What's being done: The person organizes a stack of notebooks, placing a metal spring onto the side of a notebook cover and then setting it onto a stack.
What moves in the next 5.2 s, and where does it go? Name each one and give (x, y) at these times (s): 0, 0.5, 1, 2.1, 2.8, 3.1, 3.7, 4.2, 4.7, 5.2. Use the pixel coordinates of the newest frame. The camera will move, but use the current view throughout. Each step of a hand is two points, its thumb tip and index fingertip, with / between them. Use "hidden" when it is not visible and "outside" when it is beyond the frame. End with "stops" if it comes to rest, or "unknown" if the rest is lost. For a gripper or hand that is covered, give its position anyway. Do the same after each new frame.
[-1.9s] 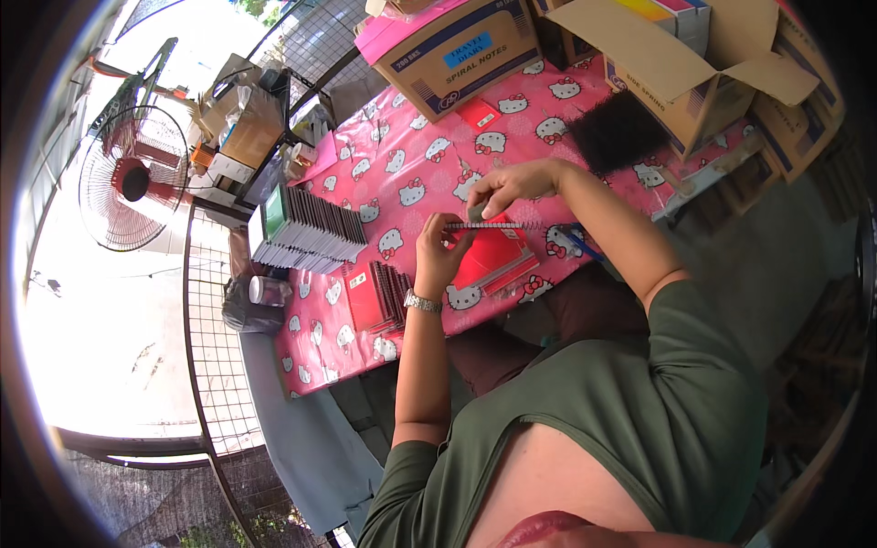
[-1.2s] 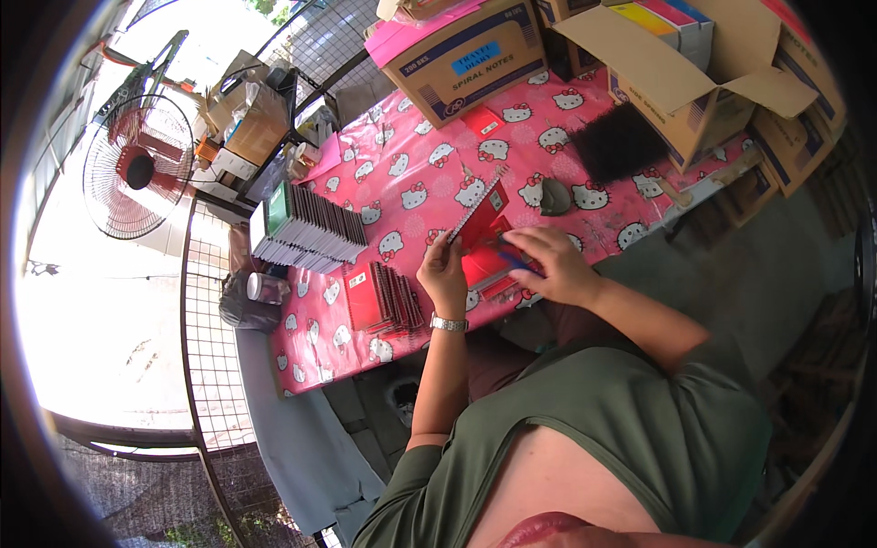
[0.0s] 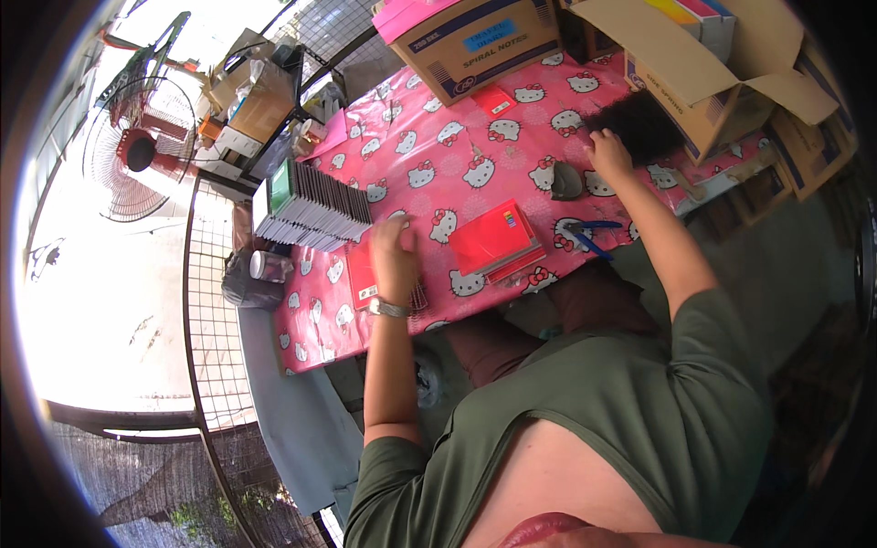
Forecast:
dark green rubber pad: (566, 181) (566, 181) (566, 181) (505, 210) (503, 192) (516, 169) (553, 176) stops
blue-handled pliers: (586, 234) (586, 234) (586, 234) (586, 234) (586, 234) (586, 234) (541, 243) (489, 251) (574, 241) (574, 241)
red notebook: (489, 237) (475, 227) (477, 226) (491, 236) (490, 231) (487, 235) (493, 205) (477, 210) (360, 277) (359, 279)
black spiral spring: hidden (560, 141) (519, 208) (503, 228) (501, 218) (496, 219) (492, 191) (484, 198) (376, 271) hidden
left hand: (416, 233)/(411, 217) (480, 229)/(483, 215) (487, 220)/(484, 210) (491, 233)/(479, 218) (478, 229)/(462, 214) (470, 227)/(460, 218) (472, 220)/(468, 214) (460, 234)/(454, 221) (346, 299)/(336, 295) (506, 256)/(507, 245)
right hand: (587, 150)/(592, 142) (562, 154)/(546, 142) (517, 207)/(508, 202) (515, 210)/(496, 213) (506, 212)/(483, 204) (522, 189)/(519, 167) (544, 259)/(543, 221) (504, 258)/(497, 237) (578, 173)/(582, 161) (597, 132)/(594, 126)

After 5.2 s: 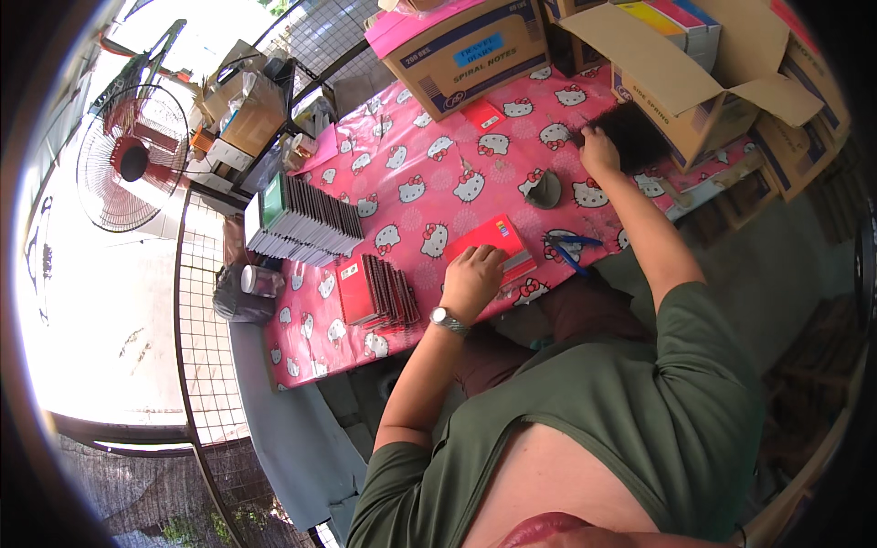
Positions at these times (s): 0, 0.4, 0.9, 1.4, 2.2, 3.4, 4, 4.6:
dark green rubber pad: (544, 189) (544, 189) (544, 189) (544, 189) (522, 213) (496, 217) (491, 200) (550, 191)
red notebook: (486, 244) (473, 233) (475, 234) (466, 242) (475, 243) (478, 246) (483, 246) (489, 234)
black spiral spring: (578, 136) (518, 207) (514, 215) (504, 228) (497, 236) (489, 233) (493, 232) (489, 209)
left hand: (500, 266)/(501, 255) (483, 227)/(481, 216) (487, 226)/(483, 215) (495, 239)/(489, 227) (488, 243)/(474, 230) (464, 240)/(456, 229) (470, 237)/(459, 223) (465, 226)/(458, 219)
right hand: (588, 144)/(586, 138) (518, 214)/(501, 196) (515, 225)/(504, 213) (505, 206)/(502, 191) (516, 222)/(520, 212) (505, 222)/(480, 221) (499, 211)/(474, 212) (547, 204)/(542, 173)

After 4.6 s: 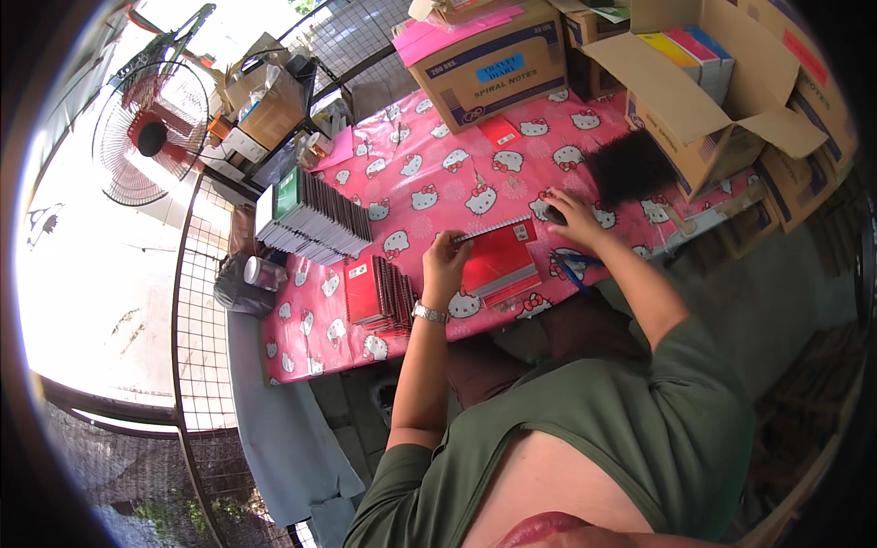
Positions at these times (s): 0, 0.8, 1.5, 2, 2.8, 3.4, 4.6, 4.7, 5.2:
dark green rubber pad: (554, 214) (559, 209) (559, 209) (559, 209) (559, 209) (559, 209) (554, 212) (540, 209) (511, 224)
blue-handled pliers: (571, 266) (489, 269) (578, 268) stops
red notebook: (495, 249) (492, 232) (358, 296) stops
red notebook: hidden hidden (487, 265) (492, 260) (477, 249) (479, 252) (474, 252) (478, 256) (485, 262)
black spiral spring: hidden hidden hidden (586, 164) (516, 232) (514, 235) (508, 244) (504, 247) (498, 251)
left hand: (471, 242)/(465, 235) (462, 253)/(458, 238) (357, 265)/(363, 255) (506, 285)/(505, 266) (493, 247)/(486, 239) (492, 250)/(486, 242) (505, 257)/(498, 241) (496, 258)/(484, 243) (485, 256)/(475, 242)
right hand: (550, 226)/(547, 196) (492, 283)/(491, 253) (571, 214)/(571, 195) (596, 170)/(596, 164) (521, 237)/(514, 227) (527, 239)/(515, 232) (554, 217)/(551, 201) (538, 226)/(532, 213) (526, 230)/(501, 221)

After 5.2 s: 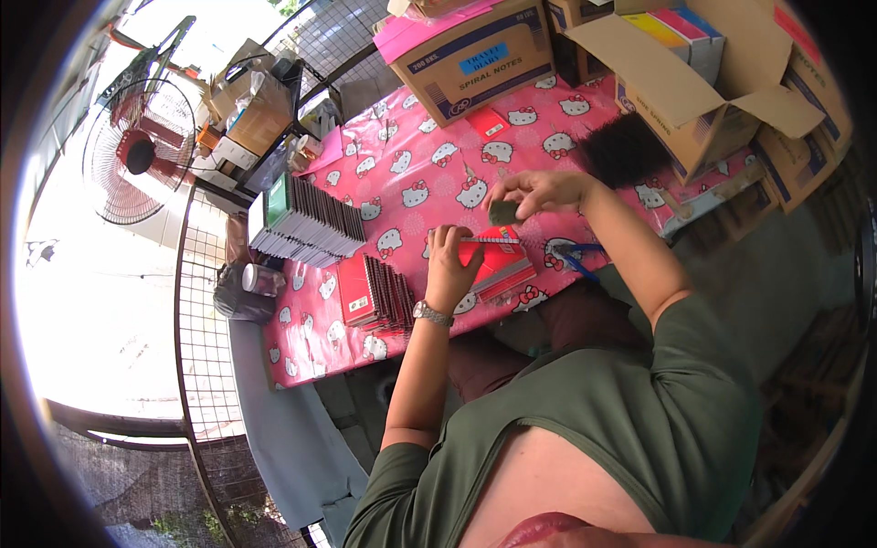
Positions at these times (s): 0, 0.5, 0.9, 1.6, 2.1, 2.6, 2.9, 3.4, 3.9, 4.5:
dark green rubber pad: (503, 212) (488, 224) (551, 196) stops
blue-handled pliers: (575, 256) (575, 256) (575, 256) (524, 249) (457, 274) (555, 257) (573, 260) stops
red notebook: (481, 251) (482, 250) (492, 243) (478, 223) (475, 220) (343, 286) (352, 285) stops
black spiral spring: (493, 240) (488, 237) (494, 223) (478, 208) (477, 205) (364, 278) hidden hidden hidden hidden
black spiral spring: hidden hidden hidden hidden hidden hidden hidden hidden (571, 156) (515, 209)
left hand: (480, 246)/(469, 231) (465, 245)/(458, 232) (469, 234)/(463, 225) (458, 240)/(455, 233) (461, 246)/(455, 235) (330, 302)/(329, 299) (343, 305)/(332, 301) (473, 235)/(468, 229) (496, 281)/(496, 269) (475, 235)/(476, 220)
right hand: (520, 218)/(493, 209) (504, 233)/(479, 222) (551, 213)/(544, 182) (534, 256)/(529, 235) (485, 268)/(478, 247) (569, 249)/(567, 237) (585, 161)/(590, 152) (595, 146)/(599, 145) (576, 167)/(572, 159) (518, 215)/(507, 203)

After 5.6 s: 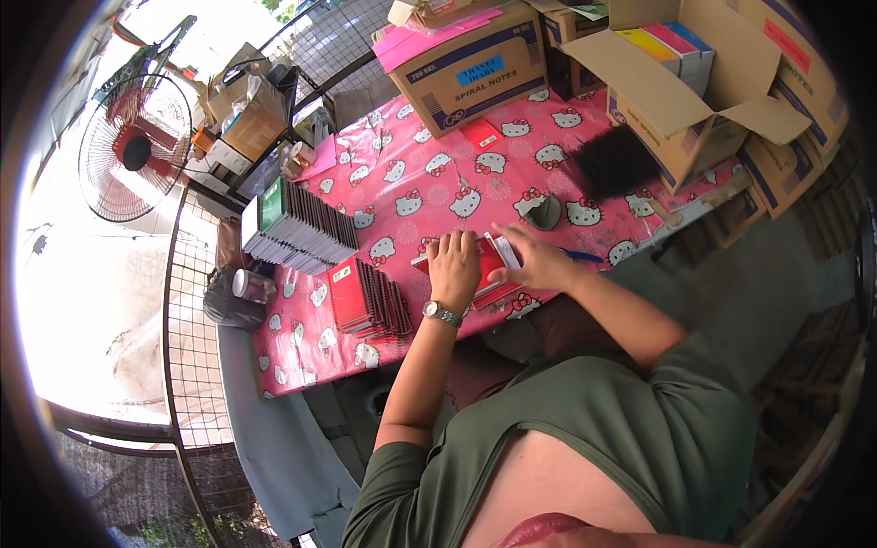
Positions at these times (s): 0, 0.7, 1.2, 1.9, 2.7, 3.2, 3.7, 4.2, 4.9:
dark green rubber pad: (543, 214) (543, 214) (523, 202) (489, 228) (483, 223) (478, 236) (559, 203) (547, 216) (547, 216)
blue-handled pliers: (581, 258) (581, 258) (581, 258) (581, 258) (581, 258) (581, 258) (581, 258) (555, 260) (473, 276)
red notebook: (469, 256) (465, 253) (468, 256) (473, 262) (475, 266) (477, 265) (483, 239) (474, 236) (473, 239)
black spiral spring: hidden (491, 236) (491, 250) (487, 252) (484, 254) (486, 252) (475, 224) (466, 223) (467, 228)
left hand: (476, 246)/(471, 237) (481, 247)/(477, 238) (483, 255)/(478, 243) (476, 258)/(463, 246) (467, 263)/(458, 253) (469, 259)/(458, 247) (455, 245)/(451, 240) (450, 250)/(446, 243) (451, 264)/(447, 254)
right hand: (496, 270)/(498, 225) (496, 247)/(485, 235) (511, 210)/(514, 192) (504, 235)/(479, 231) (504, 231)/(475, 231) (496, 239)/(470, 236) (547, 222)/(553, 181) (559, 269)/(555, 217) (480, 286)/(474, 261)

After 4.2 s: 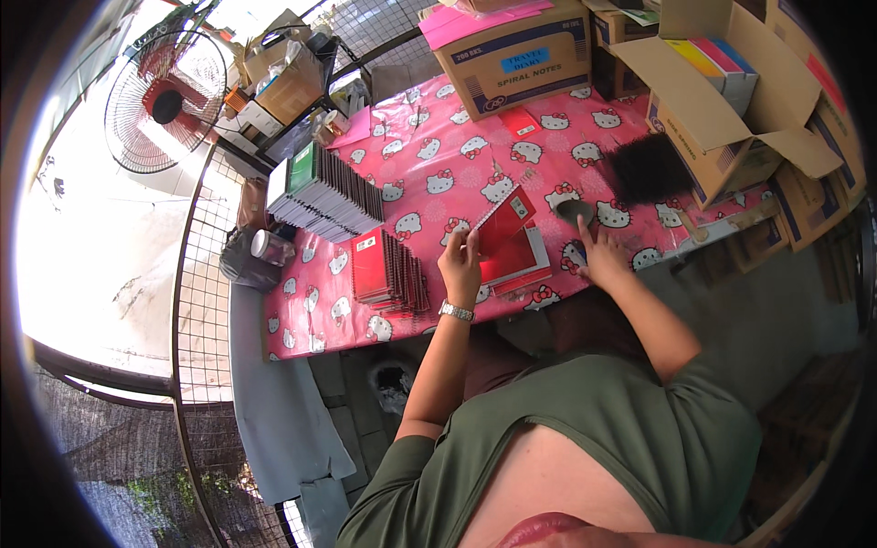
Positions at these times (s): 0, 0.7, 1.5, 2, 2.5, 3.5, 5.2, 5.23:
blue-handled pliers: (581, 256) (500, 262) (620, 256) (620, 256) (620, 256) hidden hidden hidden
red notebook: (502, 223) (500, 226) (369, 264) stops
bunch of unbound red notebooks: (511, 259) (511, 259) (502, 253) (502, 245) (503, 242) (497, 232) (527, 250) (527, 250)
left hand: (475, 235)/(472, 227) (475, 249)/(472, 238) (460, 222)/(454, 199) (499, 232)/(496, 229) (502, 226)/(504, 224) (458, 251)/(463, 251) (519, 231)/(507, 229) (520, 231)/(507, 229)
right hand: (580, 267)/(582, 215) (502, 274)/(499, 248) (546, 261)/(539, 235) (544, 260)/(534, 237) (542, 249)/(535, 220) (516, 217)/(515, 198) (531, 222)/(526, 215) (531, 222)/(525, 216)

